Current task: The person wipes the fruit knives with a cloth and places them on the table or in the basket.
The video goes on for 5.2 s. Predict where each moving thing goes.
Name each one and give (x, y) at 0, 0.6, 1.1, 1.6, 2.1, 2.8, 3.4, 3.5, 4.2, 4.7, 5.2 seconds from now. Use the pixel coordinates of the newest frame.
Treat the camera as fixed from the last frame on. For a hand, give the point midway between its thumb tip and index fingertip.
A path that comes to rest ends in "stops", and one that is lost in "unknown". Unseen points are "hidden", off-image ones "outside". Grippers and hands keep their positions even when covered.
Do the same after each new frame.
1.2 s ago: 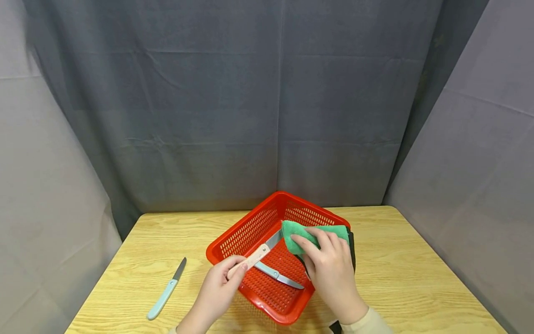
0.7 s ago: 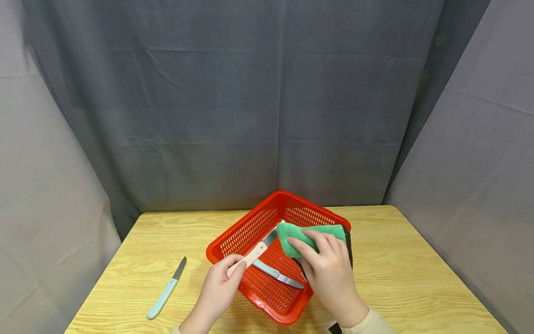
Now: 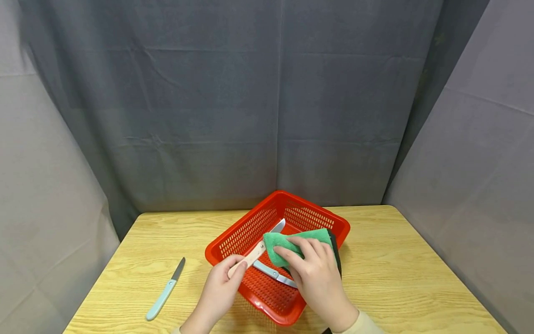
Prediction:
green cloth: (299, 244) (305, 240) (313, 238) (308, 239) (299, 246) (306, 242) (320, 238) (323, 237) (336, 237) (339, 239) (337, 243)
right hand: (287, 253) (294, 248) (301, 242) (298, 247) (289, 255) (295, 250) (309, 240) (313, 239) (326, 237) (329, 239) (327, 247)

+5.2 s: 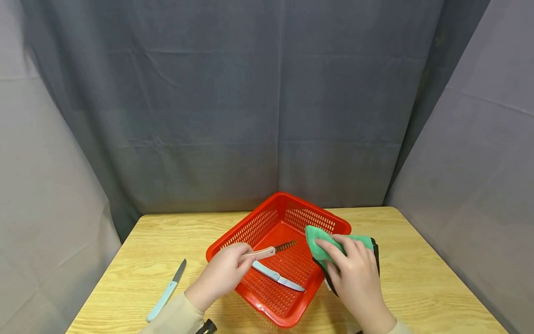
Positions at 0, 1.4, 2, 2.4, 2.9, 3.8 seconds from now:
pink-handled fruit knife: (269, 251) (274, 276) (271, 283) stops
left hand: (263, 257) (268, 268) (265, 265) (261, 253) (238, 246) (212, 264)

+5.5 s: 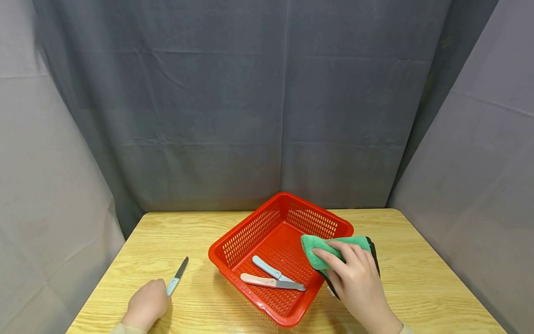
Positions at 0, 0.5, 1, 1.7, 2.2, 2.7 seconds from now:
green cloth: (335, 248) (336, 248) (335, 247) (334, 247) (328, 243) (324, 234)
mint-handled fruit knife: (172, 286) (175, 273) (181, 258) (191, 250) (207, 250) (230, 248)
left hand: (177, 294) (183, 282) (190, 268) (197, 261) (213, 262) (232, 262)
right hand: (327, 257) (327, 257) (327, 257) (327, 257) (323, 252) (318, 244)

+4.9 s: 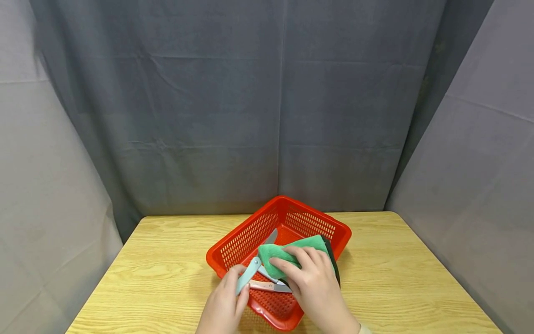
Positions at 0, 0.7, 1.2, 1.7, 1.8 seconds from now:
green cloth: (294, 252) (303, 248) (314, 244) stops
right hand: (285, 265) (294, 256) (304, 247) stops

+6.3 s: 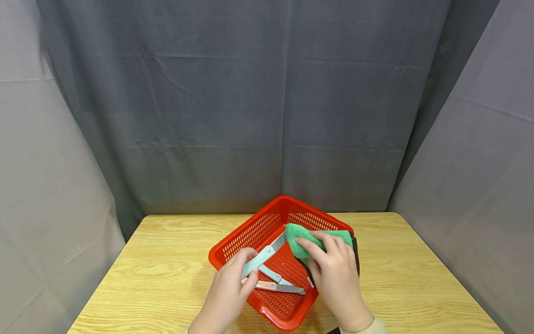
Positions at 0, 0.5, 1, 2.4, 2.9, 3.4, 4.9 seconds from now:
green cloth: (320, 241) (315, 241) (304, 247) (322, 242) (325, 240) (324, 240) (308, 245)
right hand: (309, 246) (305, 249) (294, 259) (313, 244) (315, 242) (315, 243) (299, 254)

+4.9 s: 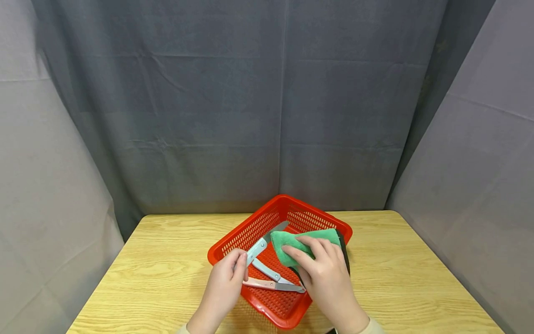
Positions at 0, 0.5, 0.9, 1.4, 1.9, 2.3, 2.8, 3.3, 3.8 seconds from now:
green cloth: (306, 244) (301, 247) (307, 244) (318, 240) (312, 243) (306, 245) (309, 245) (320, 240) (314, 243)
right hand: (297, 253) (291, 258) (297, 253) (308, 243) (302, 248) (296, 254) (299, 251) (310, 243) (303, 248)

